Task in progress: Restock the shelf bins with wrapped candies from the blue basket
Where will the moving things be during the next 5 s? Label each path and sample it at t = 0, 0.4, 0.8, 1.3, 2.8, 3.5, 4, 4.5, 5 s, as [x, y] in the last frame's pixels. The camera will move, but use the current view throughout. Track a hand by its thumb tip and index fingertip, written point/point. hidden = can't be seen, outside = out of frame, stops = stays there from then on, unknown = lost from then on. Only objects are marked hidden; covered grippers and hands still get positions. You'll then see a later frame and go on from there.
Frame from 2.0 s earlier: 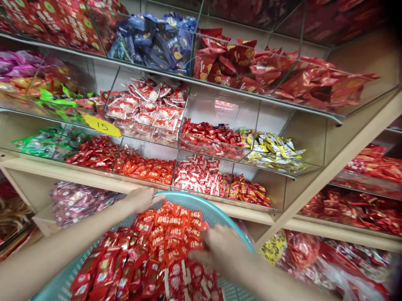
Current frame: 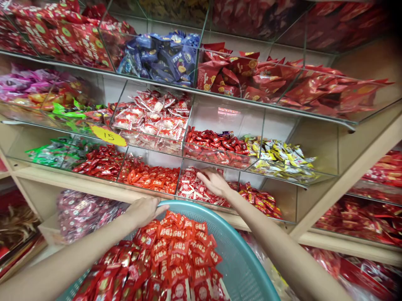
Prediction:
blue plastic basket of candies: [168, 274] [171, 272] [171, 272] [170, 272] outside outside outside stops
right hand: [199, 174]/[199, 174] [207, 168]/[211, 171] [205, 170]/[211, 171] [204, 177]/[205, 173] [193, 275]/[191, 256] [189, 281]/[186, 288] outside outside outside

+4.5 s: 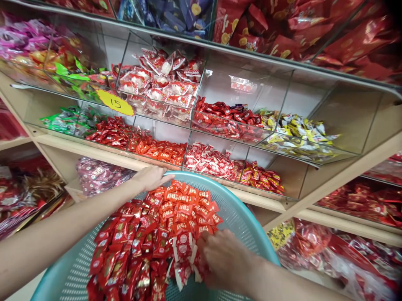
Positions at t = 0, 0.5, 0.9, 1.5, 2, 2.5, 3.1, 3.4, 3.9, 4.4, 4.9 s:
blue plastic basket of candies: [162, 249] [162, 250] [162, 245] [166, 242] [164, 243] [163, 245] [162, 245] [163, 243] [164, 240] [162, 242] [161, 246]
right hand: [203, 279]/[206, 262] [187, 297]/[183, 255] [172, 283]/[183, 254] [224, 170]/[222, 167] [219, 173]/[220, 169] [216, 185]/[221, 179] [219, 261]/[217, 247] [213, 222]/[220, 217] [223, 166]/[222, 165] [226, 168]/[225, 164] [224, 205]/[220, 202]

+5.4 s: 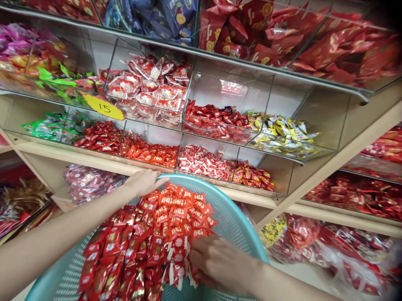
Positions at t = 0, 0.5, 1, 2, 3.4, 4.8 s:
right hand: [197, 272]/[197, 264] [187, 270]/[192, 267] [186, 274]/[193, 267] [210, 171]/[209, 173] [195, 276]/[194, 270] [201, 187]/[199, 185]

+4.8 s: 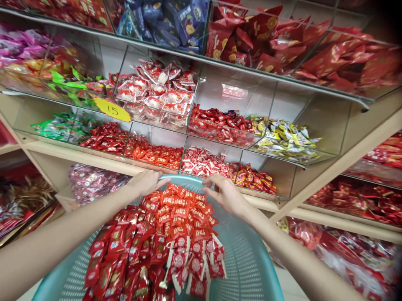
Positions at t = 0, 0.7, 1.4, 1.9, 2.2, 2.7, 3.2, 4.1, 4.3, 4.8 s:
blue plastic basket of candies: [161, 253] [165, 261] [162, 251] [163, 249] [161, 251] [161, 251] [161, 254] [161, 250] stops
right hand: [205, 188]/[203, 187] outside/[168, 296] [199, 179]/[200, 182] [207, 167]/[210, 167] [209, 165]/[209, 167] [216, 160]/[216, 162] [197, 236]/[198, 241] [199, 204]/[204, 215] [215, 175]/[211, 172] [213, 176]/[210, 173]

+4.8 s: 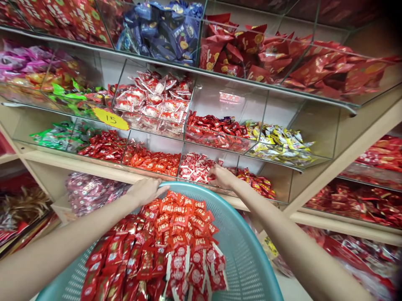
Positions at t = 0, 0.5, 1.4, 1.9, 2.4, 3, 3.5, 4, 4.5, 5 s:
blue plastic basket of candies: [162, 260] [160, 261] [157, 266] [157, 267] [160, 262] [160, 261] [158, 266] [158, 267] [158, 265] [160, 262]
red and white wrapped candy: hidden hidden hidden hidden hidden hidden [211, 213] [204, 250] [200, 259] hidden
right hand: [211, 182]/[208, 178] [211, 181]/[211, 176] [219, 291]/[217, 273] [215, 285]/[214, 262] [224, 184]/[223, 185] [220, 177]/[219, 182] [218, 210]/[216, 207] [216, 250]/[207, 253] [213, 266]/[207, 273] [210, 178]/[207, 179]

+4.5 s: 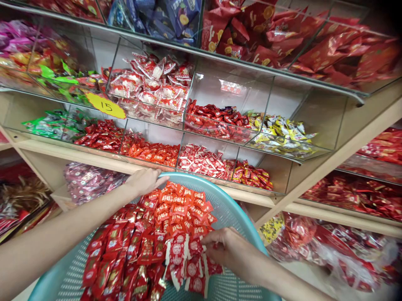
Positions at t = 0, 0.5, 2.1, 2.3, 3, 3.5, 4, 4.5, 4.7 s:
red and white wrapped candy: hidden hidden hidden hidden hidden [217, 166] [181, 237] [180, 241] [178, 241]
right hand: [211, 251]/[204, 258] [209, 169]/[206, 170] [222, 234]/[216, 239] [221, 233]/[219, 236] [217, 163]/[214, 163] [216, 168]/[212, 165] [182, 249]/[177, 242] [178, 254]/[173, 243] [174, 255]/[171, 240]

